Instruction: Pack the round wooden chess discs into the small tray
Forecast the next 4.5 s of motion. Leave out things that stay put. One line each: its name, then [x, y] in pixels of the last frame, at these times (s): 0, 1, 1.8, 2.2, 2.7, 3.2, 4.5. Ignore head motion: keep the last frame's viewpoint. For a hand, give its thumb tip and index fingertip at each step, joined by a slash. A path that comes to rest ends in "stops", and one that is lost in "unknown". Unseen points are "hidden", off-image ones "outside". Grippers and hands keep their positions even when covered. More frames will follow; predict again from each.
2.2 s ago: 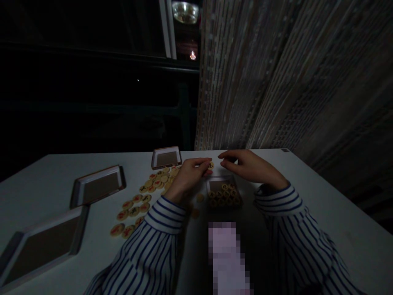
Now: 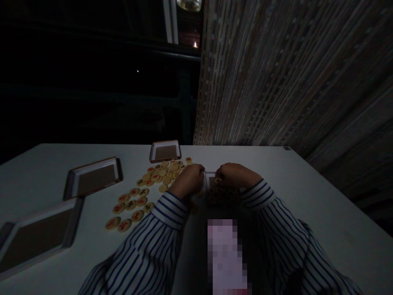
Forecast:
left hand: [203, 173]/[207, 173] [202, 173]/[205, 171] [202, 173]/[205, 171] [201, 173]/[204, 171] [201, 172]/[204, 170] [189, 154]/[190, 151] [156, 144]/[157, 144]
right hand: [220, 182]/[219, 182] [219, 182]/[217, 180] [222, 182]/[215, 182] [222, 181]/[214, 181] [222, 179]/[215, 180] [230, 156]/[224, 154] [225, 152]/[222, 151]

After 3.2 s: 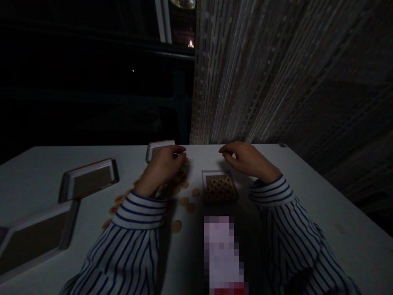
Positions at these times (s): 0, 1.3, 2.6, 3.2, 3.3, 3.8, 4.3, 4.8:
left hand: [185, 154]/[186, 151] [151, 144]/[152, 144] [155, 162]/[163, 159] [154, 159]/[161, 157] [156, 159]/[163, 157] [158, 159]/[164, 155] [166, 151]/[170, 147] [190, 157]/[193, 152]
right hand: [225, 154]/[219, 153] [220, 150]/[217, 150] [185, 176]/[188, 175] [185, 176]/[190, 176] [183, 177]/[190, 177] [186, 176]/[191, 176] [195, 166]/[191, 162] [198, 163]/[193, 158]

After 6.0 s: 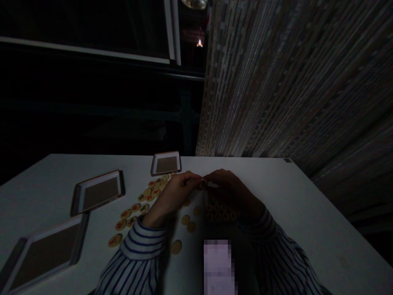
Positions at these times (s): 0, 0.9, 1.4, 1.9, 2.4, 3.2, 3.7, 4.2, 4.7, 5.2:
left hand: [202, 180]/[204, 182] [199, 185]/[201, 184] [198, 184]/[201, 185] [198, 184]/[200, 186] [198, 184]/[200, 185] [195, 182]/[197, 182] [187, 177]/[189, 175] [179, 175]/[179, 173] [178, 176]/[178, 175] [177, 177]/[178, 179]
right hand: [206, 189]/[203, 183] [211, 194]/[214, 193] [209, 198]/[211, 197] [209, 198]/[213, 198] [211, 198]/[214, 198] [211, 198]/[213, 199] [219, 186]/[215, 185] [217, 170]/[213, 169] [217, 171]/[213, 170] [215, 174]/[211, 172]

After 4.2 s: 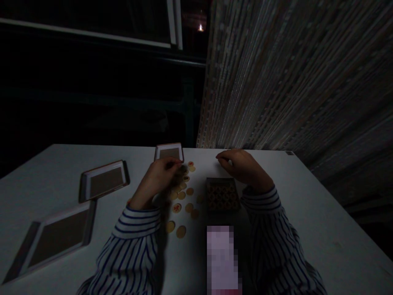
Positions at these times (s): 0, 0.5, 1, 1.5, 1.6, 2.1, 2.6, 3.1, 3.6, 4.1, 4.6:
round wooden chess disc: hidden hidden hidden hidden hidden hidden hidden [192, 171] [202, 168] [210, 172] [209, 172]
left hand: [182, 165]/[182, 163] [181, 166]/[181, 165] [180, 167]/[180, 169] [187, 177]/[183, 176] [187, 176]/[183, 174] [188, 178]/[185, 177] [187, 178]/[184, 178] [193, 172]/[192, 168] [204, 172]/[204, 166] [211, 177]/[211, 170] [213, 172]/[212, 172]
right hand: [220, 160]/[216, 160] [220, 161]/[216, 160] [218, 164]/[214, 162] [215, 167]/[212, 165] [215, 168]/[212, 165] [215, 168]/[211, 165] [215, 168]/[211, 165] [216, 168]/[213, 164] [218, 172]/[214, 171] stops

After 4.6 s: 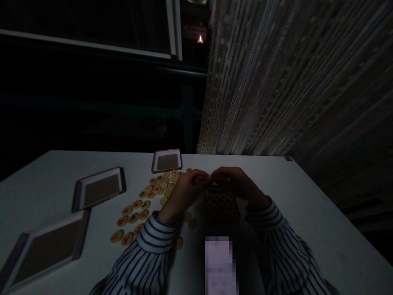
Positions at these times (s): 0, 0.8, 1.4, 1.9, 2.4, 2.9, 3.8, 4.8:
left hand: [211, 180]/[211, 180] [207, 177]/[208, 177] [208, 177]/[211, 175] [208, 177]/[209, 174] [208, 176]/[208, 174] [207, 177]/[208, 176] [200, 181]/[201, 181] [198, 184]/[198, 188]
right hand: [215, 181]/[212, 180] [215, 178]/[211, 178] [214, 177]/[210, 176] [214, 176]/[211, 174] [214, 177]/[209, 175] [211, 184]/[207, 176] [216, 187]/[215, 185] [214, 189]/[216, 188]

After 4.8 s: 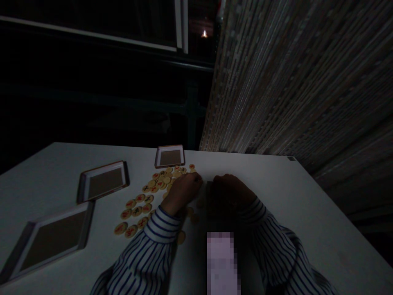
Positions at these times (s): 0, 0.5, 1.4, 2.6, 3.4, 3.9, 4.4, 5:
left hand: [201, 180]/[201, 184] [200, 181]/[199, 187] [198, 181]/[196, 188] [199, 181]/[197, 188] [198, 181]/[197, 187] [198, 180]/[196, 187] [197, 179]/[196, 184] [185, 166]/[186, 167]
right hand: [217, 186]/[218, 185] [216, 186]/[217, 184] [218, 186]/[218, 186] [215, 188]/[216, 190] [214, 189]/[215, 190] [214, 189]/[215, 190] [217, 184]/[217, 184] [229, 169]/[228, 170]

